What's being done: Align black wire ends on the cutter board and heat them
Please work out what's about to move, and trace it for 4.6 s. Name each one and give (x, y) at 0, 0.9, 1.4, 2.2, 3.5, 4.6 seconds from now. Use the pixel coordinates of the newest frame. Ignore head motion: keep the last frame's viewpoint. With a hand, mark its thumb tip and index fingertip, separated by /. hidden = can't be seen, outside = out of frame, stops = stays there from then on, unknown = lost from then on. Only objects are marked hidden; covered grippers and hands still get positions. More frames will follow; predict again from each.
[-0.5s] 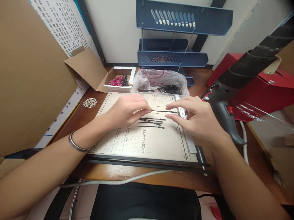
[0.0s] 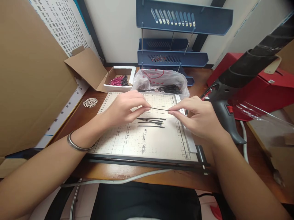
short black wire: (159, 109) (155, 115) hidden hidden hidden hidden
short black wire: hidden hidden (154, 120) (157, 110) (157, 110) (156, 116)
left hand: (149, 108)/(150, 111) (148, 113)/(147, 111) (147, 119)/(146, 122) (150, 112)/(151, 113) (148, 113)/(150, 112) (149, 117)/(147, 119)
right hand: (170, 111)/(169, 114) (164, 115)/(162, 118) (162, 120)/(162, 123) (166, 112)/(165, 114) (168, 112)/(168, 115) (164, 119)/(164, 122)

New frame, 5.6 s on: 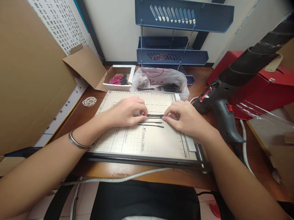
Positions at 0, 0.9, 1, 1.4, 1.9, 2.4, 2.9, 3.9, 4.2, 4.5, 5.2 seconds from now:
left hand: (148, 117)/(145, 119) (148, 120)/(146, 122) (148, 120)/(146, 122) (148, 119)/(146, 121) (151, 117)/(150, 116) (151, 112)/(153, 114) (151, 112)/(153, 114) (150, 116)/(155, 116) stops
right hand: (163, 118)/(165, 120) (162, 120)/(161, 122) (162, 119)/(161, 121) (163, 119)/(162, 121) (164, 114)/(164, 115) (162, 115)/(160, 113) (164, 113)/(163, 115) (167, 113)/(166, 117) (166, 114)/(164, 117) (165, 114)/(163, 116) (167, 113)/(167, 119)

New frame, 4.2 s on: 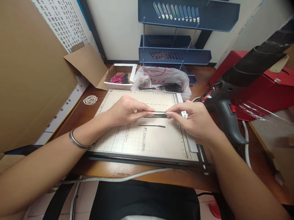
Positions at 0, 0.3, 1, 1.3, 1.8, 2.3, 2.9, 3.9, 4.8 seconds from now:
short black wire: (152, 126) (152, 126) (152, 126) (152, 126) (152, 126) (152, 126) (152, 126) (156, 120) (157, 112)
left hand: (151, 114)/(155, 114) (152, 114)/(156, 113) (152, 115)/(156, 115) (153, 115)/(157, 114) (150, 115)/(152, 115) (149, 117)/(152, 114) (146, 119)/(145, 121) (151, 125)/(147, 122) (150, 113)/(150, 113)
right hand: (167, 114)/(166, 117) (166, 113)/(164, 116) (168, 113)/(169, 118) (169, 113)/(169, 118) (168, 113)/(167, 116) (166, 116)/(165, 118) (168, 120)/(168, 123) (165, 119)/(165, 122) (166, 113)/(163, 116)

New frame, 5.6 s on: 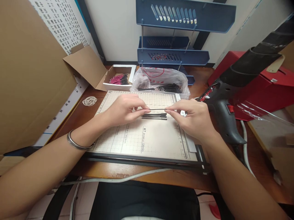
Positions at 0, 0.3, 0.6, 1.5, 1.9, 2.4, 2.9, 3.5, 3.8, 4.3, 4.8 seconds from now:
bunch of short black wires: (154, 116) (154, 116) (154, 116) (154, 115) (155, 115) (158, 116) (163, 121) (171, 127) (171, 127) (174, 126) (173, 124)
left hand: (149, 112)/(148, 114) (149, 112)/(147, 114) (147, 113)/(146, 115) (148, 112)/(148, 113) (147, 111)/(147, 113) (153, 118)/(154, 110) (172, 134)/(161, 111) (183, 141)/(175, 122) (188, 141)/(179, 122) (179, 130)/(175, 113) (183, 135)/(178, 117)
right hand: (167, 110)/(166, 113) (167, 111)/(166, 114) (165, 112)/(164, 114) (162, 111)/(159, 108) (165, 113)/(164, 115) (168, 112)/(162, 113) (172, 114)/(165, 119) (179, 106)/(176, 112) (180, 106)/(178, 111) (182, 105)/(181, 111) (181, 105)/(182, 112)

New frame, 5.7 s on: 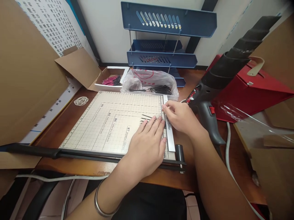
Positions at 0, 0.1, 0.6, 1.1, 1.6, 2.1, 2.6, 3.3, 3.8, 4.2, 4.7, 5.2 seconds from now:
bunch of short black wires: (151, 120) (150, 120) (152, 121) (158, 125) (157, 125) (155, 126) (155, 126) (157, 125) stops
right hand: (163, 106)/(165, 113) (163, 107)/(164, 113) (163, 106)/(166, 114) (163, 106)/(165, 113) (163, 107)/(164, 114) (165, 121)/(163, 122) (164, 122)/(164, 123) (167, 120)/(165, 122) (164, 131)/(161, 116) (165, 127)/(164, 113) (165, 128)/(163, 113) (166, 129)/(159, 116)

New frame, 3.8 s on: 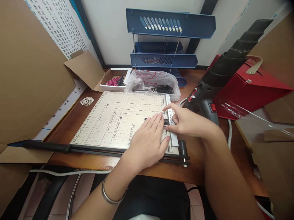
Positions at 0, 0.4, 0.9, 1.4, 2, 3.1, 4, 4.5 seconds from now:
right hand: (168, 128)/(164, 113) (168, 124)/(167, 111) (169, 124)/(166, 111) (170, 125)/(163, 113) (170, 120)/(165, 112) (168, 119)/(167, 121) (169, 113)/(168, 114) (168, 114)/(167, 115)

